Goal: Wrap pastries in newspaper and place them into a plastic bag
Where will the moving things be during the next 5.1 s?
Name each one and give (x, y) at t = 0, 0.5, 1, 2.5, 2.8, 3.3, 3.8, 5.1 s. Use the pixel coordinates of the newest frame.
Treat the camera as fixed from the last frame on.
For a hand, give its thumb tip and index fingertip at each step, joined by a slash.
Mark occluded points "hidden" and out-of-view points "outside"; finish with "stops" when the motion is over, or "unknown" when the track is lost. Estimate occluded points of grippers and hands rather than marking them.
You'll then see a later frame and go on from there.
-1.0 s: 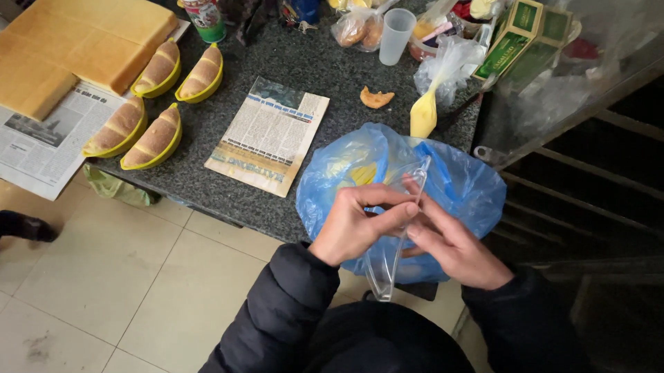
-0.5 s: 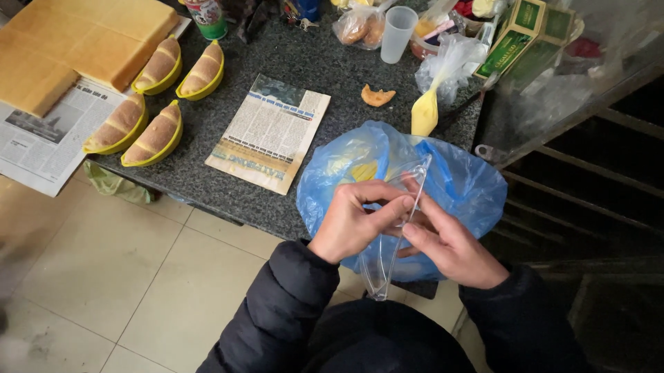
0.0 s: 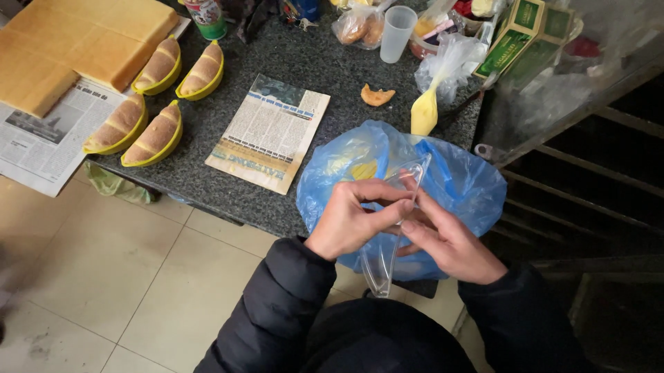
clear banana-shaped plastic lid stack: (394, 228) (393, 227) (391, 229) (392, 216) (396, 211) (462, 211) (486, 223) (420, 211)
clear banana-shaped plastic lid: hidden hidden hidden hidden hidden (393, 183) (403, 181) (413, 171)
left hand: (411, 204)/(412, 194) (410, 204)/(410, 195) (410, 204)/(412, 198) (394, 197)/(394, 194) (392, 199)/(388, 201) (362, 167)/(369, 164) (422, 219)/(432, 201) (438, 190)/(437, 182)
right hand: (402, 226)/(402, 171) (401, 221)/(397, 172) (401, 221)/(395, 177) (394, 214)/(388, 180) (403, 221)/(401, 184) (489, 183)/(475, 168) (513, 201)/(502, 187) (427, 205)/(432, 168)

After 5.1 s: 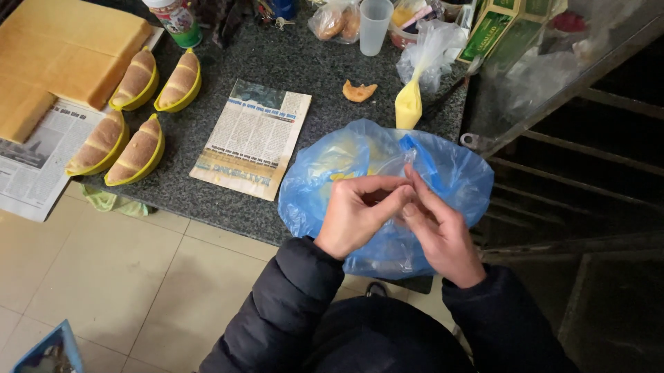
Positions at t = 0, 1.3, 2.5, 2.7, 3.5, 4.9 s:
clear banana-shaped plastic lid stack: (399, 212) (406, 199) (397, 205) (389, 197) (399, 208) hidden
left hand: (415, 190)/(414, 182) (413, 215)/(415, 211) (406, 211)/(407, 198) (402, 213)/(403, 206) (399, 241)/(396, 236) (312, 253)/(315, 236)
right hand: (406, 205)/(410, 167) (424, 192)/(416, 163) (414, 199)/(413, 162) (408, 204)/(414, 167) (423, 212)/(429, 186) (472, 183)/(473, 179)

